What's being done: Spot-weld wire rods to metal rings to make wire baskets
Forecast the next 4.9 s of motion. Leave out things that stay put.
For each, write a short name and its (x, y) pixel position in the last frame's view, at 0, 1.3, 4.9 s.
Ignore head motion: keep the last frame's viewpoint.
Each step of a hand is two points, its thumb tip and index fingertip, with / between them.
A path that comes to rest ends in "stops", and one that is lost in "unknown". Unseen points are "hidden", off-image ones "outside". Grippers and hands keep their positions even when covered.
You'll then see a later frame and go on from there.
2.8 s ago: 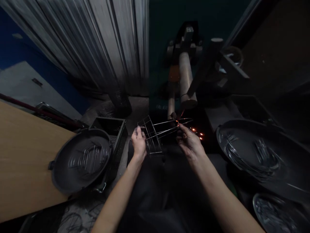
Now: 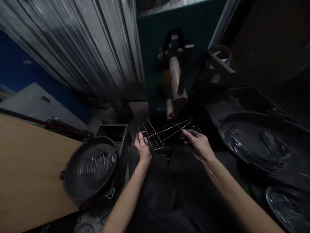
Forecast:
left hand: (140, 132)/(145, 134) (142, 123)/(146, 125) (192, 149)/(199, 153)
right hand: (182, 131)/(183, 132) (181, 124)/(184, 127) (210, 133)/(208, 121)

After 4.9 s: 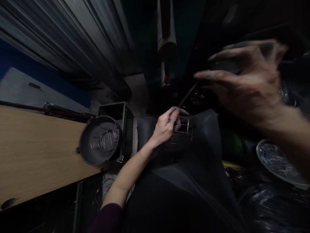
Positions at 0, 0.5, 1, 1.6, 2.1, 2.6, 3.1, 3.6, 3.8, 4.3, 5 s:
round wire basket frame: (178, 129) (169, 130) (173, 109) (172, 101) (171, 98) (168, 98) (166, 99) (166, 99) (166, 99) (166, 99) (171, 99)
U-shaped wire rod: (189, 94) (173, 102) (171, 88) (168, 84) (171, 81) hidden hidden hidden hidden hidden hidden
U-shaped wire rod: hidden hidden hidden hidden hidden hidden hidden hidden outside (229, 78) (178, 77)
left hand: (182, 111)/(190, 115) (161, 136)/(151, 116) (164, 113)/(157, 95) (164, 103)/(153, 82) (164, 98)/(151, 76) (162, 97)/(149, 74) (156, 104)/(149, 87) (173, 124)/(174, 118) (234, 114)/(236, 96) (214, 103)/(210, 112) (159, 98)/(150, 78)
right hand: (202, 88)/(202, 74) (167, 102)/(170, 106) (166, 81)/(172, 83) (162, 75)/(170, 76) (164, 72)/(172, 74) (163, 70)/(171, 74) (211, 66)/(209, 68) (291, 98)/(280, 96) outside/(298, 74) (235, 86)/(226, 86) (175, 65)/(179, 68)

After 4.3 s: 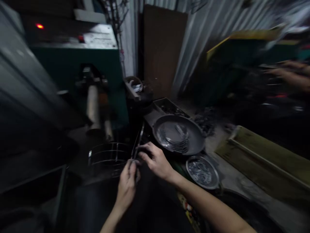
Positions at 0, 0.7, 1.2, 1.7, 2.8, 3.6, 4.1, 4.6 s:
round wire basket frame: (109, 161) (115, 155) (111, 158) (112, 156) (134, 205) (135, 208) (129, 215) (119, 220)
U-shaped wire rod: (139, 141) (115, 138) hidden hidden (135, 155) (126, 166) (138, 161) (119, 172)
left hand: (136, 161)/(141, 165) (103, 158)/(90, 143) (98, 160)/(82, 149) unknown
right hand: (142, 147)/(140, 146) (109, 132)/(115, 131) (99, 133)/(108, 133) (103, 133)/(110, 132) (148, 153)/(150, 154) (126, 153)/(121, 150) (125, 153)/(121, 151) (125, 197)/(129, 189)

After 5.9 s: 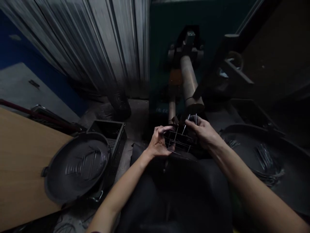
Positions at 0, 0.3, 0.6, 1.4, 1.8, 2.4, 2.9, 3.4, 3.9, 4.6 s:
round wire basket frame: (180, 142) (179, 138) (182, 137) (173, 137) (173, 136) (179, 146) (175, 183) (175, 180) (181, 190) outside
left hand: (173, 145)/(170, 128) (173, 141)/(169, 123) (173, 136)/(171, 117) (165, 134)/(161, 121) (164, 131)/(160, 122) (166, 150)/(164, 132) (188, 176)/(188, 175) (172, 162)/(173, 163) (175, 173)/(178, 177) (168, 156)/(171, 151)
right hand: (183, 119)/(188, 121) (179, 117)/(185, 118) (179, 115)/(185, 115) (180, 111)/(188, 116) (179, 108)/(185, 110) unknown

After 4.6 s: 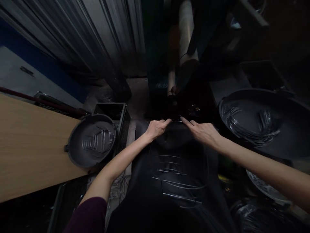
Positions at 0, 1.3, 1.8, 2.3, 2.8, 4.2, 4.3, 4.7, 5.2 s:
round wire basket frame: (178, 178) (181, 160) (178, 159) (181, 157) (178, 155) (171, 121) (171, 116) (161, 117) (157, 112)
left hand: (166, 125)/(169, 121) (166, 98)/(168, 97) (166, 97)/(166, 97) (167, 96)/(164, 98) (168, 95)/(167, 97) (145, 111)/(149, 120) (147, 109)/(150, 118) (141, 111)/(145, 113) (140, 109)/(145, 111)
right hand: (192, 127)/(182, 118) (190, 99)/(183, 95) (185, 98)/(184, 98) (184, 98)/(185, 99) (195, 102)/(194, 109) (266, 166)/(271, 171) (266, 166)/(276, 173) (260, 166)/(268, 172) (236, 137)/(227, 139)

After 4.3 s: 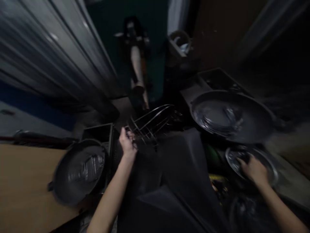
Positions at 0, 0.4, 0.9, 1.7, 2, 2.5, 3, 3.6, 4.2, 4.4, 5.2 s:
round wire basket frame: (144, 128) (136, 131) (131, 127) (127, 126) (127, 126) (127, 130) (180, 134) (260, 112) (156, 135) (145, 133) (130, 129)
left hand: (122, 127)/(126, 134) (116, 129)/(122, 130) (115, 128)/(121, 129) unknown
right hand: (236, 154)/(244, 158) (232, 155)/(239, 159) (197, 135)/(194, 138) (141, 115)/(147, 115) (141, 114)/(148, 114) (148, 121)/(152, 121) (233, 146)/(239, 148) (275, 161)/(275, 164) (246, 156)/(246, 155) (247, 155)/(251, 155) (146, 117)/(151, 117)

